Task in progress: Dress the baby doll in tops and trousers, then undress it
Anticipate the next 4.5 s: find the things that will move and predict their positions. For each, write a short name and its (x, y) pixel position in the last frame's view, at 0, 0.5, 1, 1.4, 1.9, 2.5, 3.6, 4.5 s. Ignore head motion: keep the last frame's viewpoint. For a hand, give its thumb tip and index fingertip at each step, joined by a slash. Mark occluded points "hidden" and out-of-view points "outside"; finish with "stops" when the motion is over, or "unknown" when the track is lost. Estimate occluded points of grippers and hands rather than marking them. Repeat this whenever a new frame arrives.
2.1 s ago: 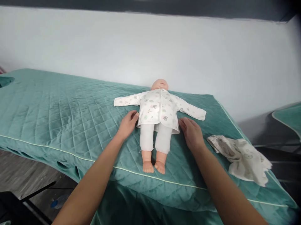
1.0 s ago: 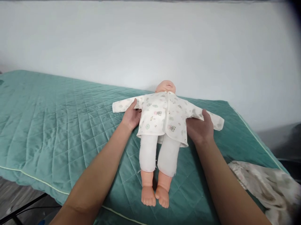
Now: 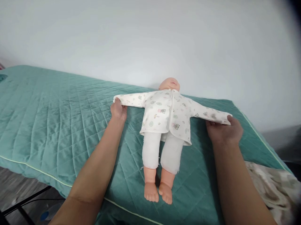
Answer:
white printed baby top: (167, 114) (167, 114) (167, 114) (169, 105) (170, 105) (195, 124) hidden hidden
white printed baby trousers: (275, 189) (275, 189) (275, 189) (275, 189) (275, 189) (275, 189) (275, 189) (282, 188)
left hand: (118, 97)/(119, 94) (116, 98)/(117, 96) (126, 97)/(122, 90) (168, 130)/(175, 114) (160, 116)/(165, 111) (143, 106)/(138, 103) (127, 110)/(123, 104) (139, 188)/(143, 173)
right hand: (228, 116)/(224, 111) (225, 115)/(223, 112) (215, 113)/(229, 104) (165, 136)/(173, 108) (183, 127)/(185, 129) (206, 122)/(206, 123) (206, 129)/(213, 123) (278, 215)/outside

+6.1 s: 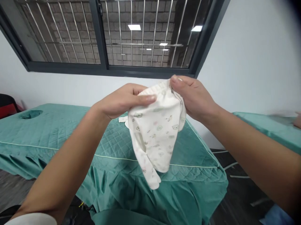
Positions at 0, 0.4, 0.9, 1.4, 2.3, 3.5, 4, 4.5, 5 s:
white printed baby trousers: (156, 126) (136, 142) (144, 131) (133, 147) (139, 136) (145, 155) (147, 147) (144, 140) (141, 136)
left hand: (159, 102)/(155, 106) (158, 104)/(155, 107) (136, 109)/(140, 111) (137, 128)/(142, 126) (144, 120)/(146, 119) (148, 142)/(149, 143) (150, 137)/(154, 133) (148, 126)/(149, 124) (142, 125)/(143, 125)
right hand: (172, 73)/(170, 92) (148, 120)/(146, 118) (141, 115)/(144, 118) (143, 103)/(139, 111) (142, 130)/(139, 128) (149, 146)/(149, 143) (158, 135)/(154, 137) (155, 128)/(155, 128) (144, 126)/(146, 127)

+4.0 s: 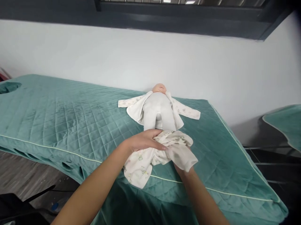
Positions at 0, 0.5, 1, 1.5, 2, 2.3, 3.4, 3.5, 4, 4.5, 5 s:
white printed baby trousers: (158, 155) (152, 138) (148, 134) (151, 136) (151, 135) (152, 134) (154, 132) (156, 132) (154, 132) (156, 130) (156, 129)
left hand: (169, 149)/(174, 139) (162, 122)/(165, 117) (153, 120)/(154, 118) (155, 122)/(155, 120) (155, 126)/(156, 124) (152, 119)/(153, 117) (154, 124)/(155, 119) (155, 130)/(156, 123) (152, 119)/(153, 116) stops
right hand: (179, 138)/(169, 138) (173, 123)/(171, 122) (157, 123)/(158, 122) (161, 112)/(164, 115) (158, 109)/(160, 114) (154, 118)/(155, 116) (154, 120)/(151, 119) (155, 117)/(153, 117) (153, 121)/(150, 117) (156, 118)/(153, 115) (156, 117)/(152, 114)

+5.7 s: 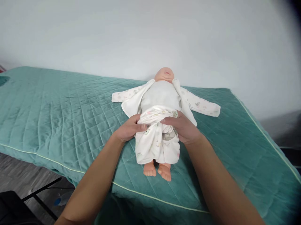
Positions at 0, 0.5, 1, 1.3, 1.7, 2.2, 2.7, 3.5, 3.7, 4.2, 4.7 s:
white printed baby trousers: (156, 136) (156, 136) (157, 136) (157, 136) (157, 140) (164, 164) (163, 173) (160, 168) (156, 164) (150, 146) (153, 143)
left hand: (149, 127)/(155, 122) (148, 122)/(155, 118) (151, 134)/(157, 122) (152, 131)/(157, 123) (150, 129)/(156, 125) (157, 162)/(164, 162) (146, 187)/(149, 172) (139, 167)/(140, 167) (133, 155)/(135, 155) (135, 127)/(138, 125) (137, 126)/(139, 123)
right hand: (158, 121)/(154, 113) (153, 131)/(148, 121) (158, 125)/(153, 119) (157, 125)/(154, 120) (154, 132)/(150, 125) (154, 144)/(151, 140) (153, 151)/(155, 148) (152, 152)/(153, 146) (152, 154)/(149, 144) (149, 147)/(145, 138) (153, 134)/(153, 130)

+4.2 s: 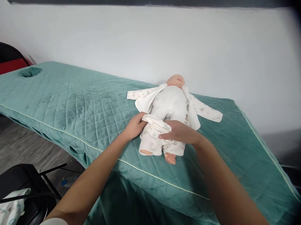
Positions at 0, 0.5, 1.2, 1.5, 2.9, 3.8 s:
white printed baby trousers: (159, 136) (162, 135) (163, 134) (164, 134) (166, 135) (165, 131)
left hand: (148, 120)/(150, 119) (150, 119)/(151, 118) (147, 128)/(145, 129) (147, 127)/(147, 123) (163, 123)/(163, 122) (157, 109)/(155, 112)
right hand: (160, 136)/(155, 129) (162, 127)/(162, 124) (165, 123)/(163, 123) (164, 123)/(163, 122) (172, 117)/(169, 116) (183, 116)/(185, 120)

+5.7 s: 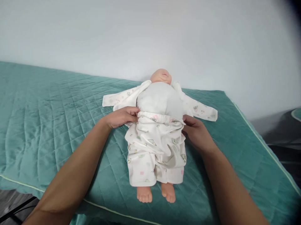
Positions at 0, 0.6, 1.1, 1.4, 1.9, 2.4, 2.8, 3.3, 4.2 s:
white printed baby trousers: (157, 146) (156, 147) (156, 146) (156, 146) (156, 148) (156, 146) (155, 140) (156, 136) (155, 137)
baby doll: (159, 104) (159, 105) (159, 104) (160, 104) (155, 95) stops
right hand: (178, 128)/(179, 127) (176, 129)/(175, 122) (173, 124)/(175, 116) (173, 122)/(174, 118) (177, 127)/(173, 120) (178, 120)/(179, 123) (175, 116)/(179, 116) (173, 101)/(177, 105) (173, 103)/(171, 104)

